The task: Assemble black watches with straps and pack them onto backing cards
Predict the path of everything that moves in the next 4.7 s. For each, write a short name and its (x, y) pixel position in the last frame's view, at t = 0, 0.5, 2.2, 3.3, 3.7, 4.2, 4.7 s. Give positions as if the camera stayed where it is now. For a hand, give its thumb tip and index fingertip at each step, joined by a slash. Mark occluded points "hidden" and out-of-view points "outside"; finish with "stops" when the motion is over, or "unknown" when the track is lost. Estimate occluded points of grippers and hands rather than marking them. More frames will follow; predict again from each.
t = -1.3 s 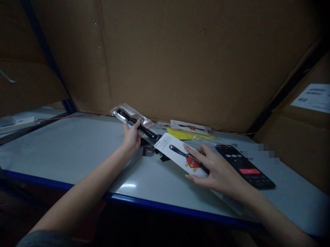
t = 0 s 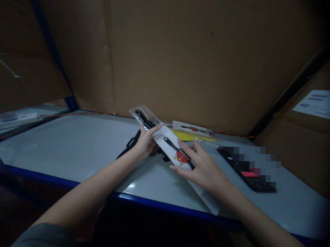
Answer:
black tool in clear blister: (147, 122) (142, 122) hidden (119, 143) (116, 140) stops
yellow and white backing card: (183, 159) (169, 146) hidden (120, 145) (115, 142) stops
left hand: (163, 128)/(154, 120) (155, 126)/(149, 120) unknown
right hand: (176, 168)/(179, 142) (192, 161)/(184, 148) (195, 136)/(187, 157) (187, 143)/(188, 155) (201, 134)/(201, 133) (197, 140)/(194, 134) (192, 145)/(189, 141)

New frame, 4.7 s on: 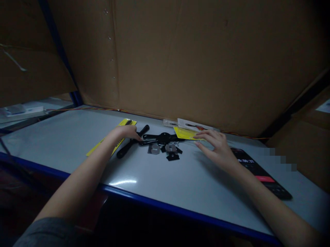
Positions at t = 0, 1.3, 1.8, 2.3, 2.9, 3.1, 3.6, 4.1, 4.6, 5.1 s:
black two-handled tool body: (134, 140) (156, 139) (158, 139) (169, 144) (171, 145) (172, 146) (169, 144) (164, 141) (165, 145) (169, 149)
silver metal blade: (171, 148) (173, 147) (180, 145) (172, 140) (172, 140) (172, 139) (169, 140) (164, 138) (166, 142) hidden
small black cap plate: hidden hidden hidden hidden hidden hidden hidden (178, 152) (179, 152) (168, 149)
left hand: (142, 140)/(137, 137) (160, 133)/(160, 133) (160, 133)/(164, 135) (168, 137)/(175, 139) (175, 145)/(177, 139) (172, 146)/(177, 138) (174, 145)/(177, 137) (170, 143)/(170, 138) (166, 138)/(170, 139) (171, 145)/(177, 145)
right hand: (198, 144)/(194, 140) (174, 150)/(178, 146) (179, 140)/(187, 142) (173, 137)/(180, 137) (174, 136)/(176, 132) (175, 136)/(177, 132) (178, 133)/(178, 134) (175, 159)/(175, 150) (178, 151)/(183, 152) (172, 146)/(174, 143)

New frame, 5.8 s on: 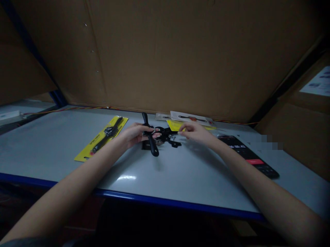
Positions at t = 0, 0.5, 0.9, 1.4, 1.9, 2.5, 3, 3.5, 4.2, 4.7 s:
black two-handled tool body: (150, 134) (149, 135) (155, 140) (161, 145) (162, 145) (162, 145) (163, 145) (163, 144) (164, 145) (162, 143)
small silver screw: hidden (174, 139) (174, 133) (163, 140) (161, 141) (162, 141) (161, 140) hidden hidden hidden
left hand: (154, 131)/(157, 129) (154, 131)/(156, 130) (159, 140)/(163, 137) (167, 150)/(169, 143) (166, 151)/(170, 143) (167, 150)/(170, 142) (168, 151)/(170, 142) (167, 149)/(171, 140) (168, 150)/(172, 141) (166, 148)/(170, 139)
right hand: (180, 133)/(180, 133) (175, 139)/(177, 138) (175, 130)/(177, 130) (165, 140)/(163, 140) (164, 144)/(162, 143) (165, 142)/(162, 140) (163, 140)/(163, 141) (164, 138)/(163, 140) (166, 139)/(164, 139) (165, 139)/(161, 134)

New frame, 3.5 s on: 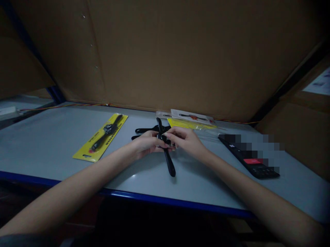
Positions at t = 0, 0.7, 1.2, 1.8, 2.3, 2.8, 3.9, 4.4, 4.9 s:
right hand: (166, 137)/(165, 138) (168, 138)/(166, 138) (166, 138)/(162, 133) (164, 136)/(166, 136) (167, 140)/(171, 139) (168, 136)/(170, 136) (168, 141)/(162, 138) (166, 140)/(165, 137) (166, 136)/(172, 143)

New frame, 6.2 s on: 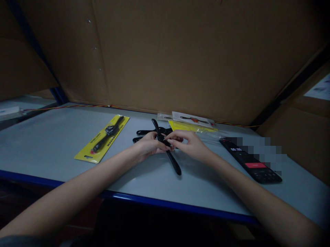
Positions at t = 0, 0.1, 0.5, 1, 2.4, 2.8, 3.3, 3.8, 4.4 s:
right hand: (170, 142)/(166, 142) (172, 141)/(165, 141) (172, 141)/(169, 140) (171, 141)/(166, 138) (169, 136)/(173, 144) (171, 141)/(164, 133) (172, 145)/(167, 134) (173, 143)/(167, 132) (169, 141)/(174, 144)

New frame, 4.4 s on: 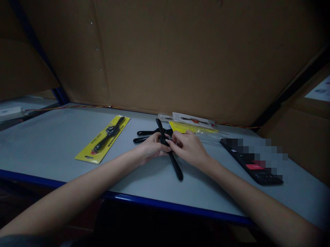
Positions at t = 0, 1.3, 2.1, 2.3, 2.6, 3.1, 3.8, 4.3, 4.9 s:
black two-handled tool body: (168, 145) (157, 138) (163, 139) (167, 138) (168, 138) (166, 132) (165, 130) (156, 135) (155, 139)
clear plastic blister shell: (205, 137) (201, 129) (183, 136) (173, 144) (171, 144) (167, 134) (162, 126) (156, 139) (153, 142)
left hand: (172, 151)/(171, 136) (161, 135)/(160, 132) (159, 122)/(167, 127) (161, 122)/(170, 129) (170, 137)/(169, 129) (167, 137)/(164, 120) (167, 130)/(167, 127) (159, 129)/(158, 126) (157, 133)/(154, 126)
right hand: (169, 142)/(175, 145) (199, 129)/(195, 124) (191, 120)/(182, 119) (175, 132)/(170, 133) (175, 130)/(172, 132) (174, 131)/(170, 135) (173, 140)/(170, 142) (192, 118)/(189, 115) (193, 123)/(193, 118)

